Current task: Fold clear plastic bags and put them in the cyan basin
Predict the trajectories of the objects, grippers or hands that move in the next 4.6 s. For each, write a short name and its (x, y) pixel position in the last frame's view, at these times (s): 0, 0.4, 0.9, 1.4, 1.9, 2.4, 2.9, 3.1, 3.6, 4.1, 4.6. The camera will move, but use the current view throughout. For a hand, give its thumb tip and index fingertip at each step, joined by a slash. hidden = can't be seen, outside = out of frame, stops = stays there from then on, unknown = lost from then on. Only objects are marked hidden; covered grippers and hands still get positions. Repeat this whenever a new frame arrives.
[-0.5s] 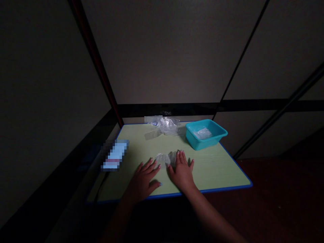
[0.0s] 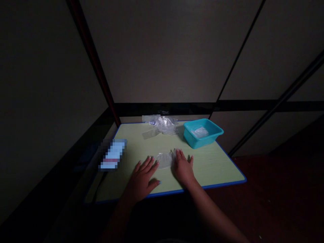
left hand: (157, 180)/(159, 163) (170, 173)/(172, 162) (170, 175)/(172, 166) (153, 150)/(160, 153) (161, 155)/(158, 153) (160, 158)/(158, 154) (155, 160)/(160, 160) (156, 162)/(162, 160) (155, 162)/(160, 159) (158, 177)/(162, 170) (157, 177)/(157, 167)
right hand: (177, 162)/(175, 150) (177, 160)/(176, 149) (175, 157)/(174, 149) (167, 158)/(166, 149) (162, 162)/(161, 150) (163, 167)/(164, 150) (168, 169)/(163, 154) (168, 170)/(162, 154) (162, 170)/(160, 156) (160, 173)/(161, 157) (163, 178)/(161, 161)

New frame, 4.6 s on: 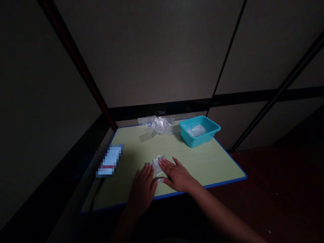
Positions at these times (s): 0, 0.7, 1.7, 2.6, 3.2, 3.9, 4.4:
left hand: (155, 180)/(155, 169) (155, 175)/(153, 162) (160, 186)/(164, 175) (160, 188)/(163, 175) (160, 189)/(162, 175) (160, 188)/(163, 172) (162, 188)/(166, 171)
right hand: (161, 180)/(158, 163) (159, 182)/(157, 165) (157, 157)/(157, 156) (165, 157)/(164, 156) stops

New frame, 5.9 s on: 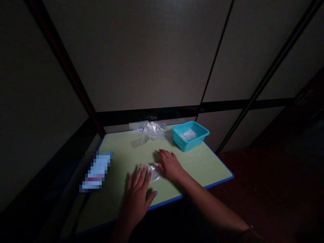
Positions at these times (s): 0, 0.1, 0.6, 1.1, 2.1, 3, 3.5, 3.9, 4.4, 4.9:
clear plastic bag: (154, 173) (151, 174) (151, 176) (155, 171) (154, 171) (155, 172) (154, 170) (159, 162) (157, 161) (156, 160)
left hand: (152, 189)/(153, 171) (152, 187)/(149, 169) (152, 185)/(153, 172) (155, 189)/(158, 175) (139, 168)/(141, 164) (156, 162)/(155, 160) (156, 166)/(149, 165) (160, 160)/(154, 160) (157, 158)/(151, 159) (155, 158)/(150, 158)
right hand: (157, 165)/(157, 152) (155, 175)/(153, 159) (152, 183)/(148, 168) (161, 163)/(164, 165) (159, 166)/(161, 161) (161, 166)/(159, 162) (161, 164)/(160, 160) (163, 161)/(163, 159) (171, 158)/(169, 158) (162, 167)/(163, 166)

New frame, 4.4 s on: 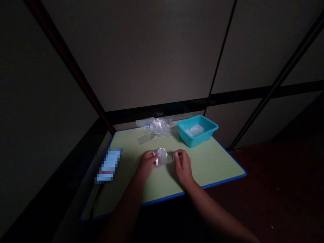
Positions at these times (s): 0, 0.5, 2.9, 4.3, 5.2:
clear plastic bag: (162, 157) (161, 156) (166, 161) hidden (190, 131)
left hand: (162, 154)/(157, 154) (160, 154)/(156, 154) (167, 160)/(164, 159) (163, 154)/(163, 159) (163, 153)/(163, 160)
right hand: (176, 154)/(175, 154) (167, 162)/(168, 162) (167, 156)/(169, 161) unknown

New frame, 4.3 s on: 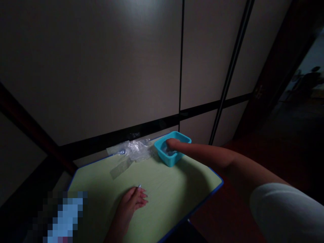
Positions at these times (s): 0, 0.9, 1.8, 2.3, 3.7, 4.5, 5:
clear plastic bag with handles: hidden hidden hidden hidden (131, 154) (134, 192) (132, 194)
left hand: (142, 186)/(143, 192) (142, 185)/(144, 193) (142, 184)/(142, 192) (142, 185)/(143, 192) (118, 185)/(121, 188) (131, 184)/(130, 189) (126, 186)/(129, 192)

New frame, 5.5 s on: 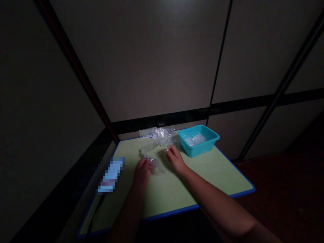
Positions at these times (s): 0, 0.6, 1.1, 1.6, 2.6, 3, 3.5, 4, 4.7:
clear plastic bag with handles: (154, 161) (158, 166) (157, 169) (153, 170) (160, 164) (159, 163) (159, 167) (158, 174) (161, 180)
left hand: (151, 158)/(151, 161) (155, 160)/(154, 169) (155, 159)/(158, 160) (155, 160)/(154, 166) (153, 159)/(156, 162) (152, 158)/(155, 163) (148, 156)/(152, 161) (149, 159)/(152, 165) (155, 172)/(150, 175)

